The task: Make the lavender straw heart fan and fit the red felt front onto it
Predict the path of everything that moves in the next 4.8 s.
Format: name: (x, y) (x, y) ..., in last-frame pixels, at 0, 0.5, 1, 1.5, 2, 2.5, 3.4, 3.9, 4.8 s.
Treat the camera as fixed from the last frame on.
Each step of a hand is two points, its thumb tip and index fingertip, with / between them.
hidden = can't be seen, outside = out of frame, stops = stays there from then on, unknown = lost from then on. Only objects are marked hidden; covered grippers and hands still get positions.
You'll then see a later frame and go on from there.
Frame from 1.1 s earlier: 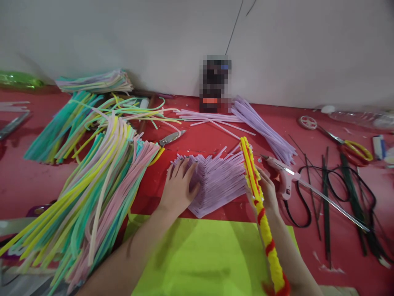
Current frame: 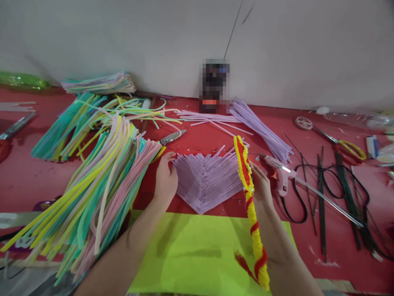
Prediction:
red fan with yellow flowers and handle: (246, 179) (247, 179) (243, 177) (218, 179) (222, 179) (205, 184) stops
left hand: (172, 168)/(175, 154) (169, 170)/(172, 154) (171, 164)/(170, 149) (167, 155)/(164, 146) (173, 161)/(177, 152) (187, 168)/(187, 160) (186, 169)/(184, 164) stops
right hand: (249, 165)/(246, 164) (249, 166)/(247, 163) (248, 166)/(248, 164) (241, 166)/(238, 164) (244, 165)/(241, 162) (223, 169)/(221, 159) (220, 173)/(218, 161) stops

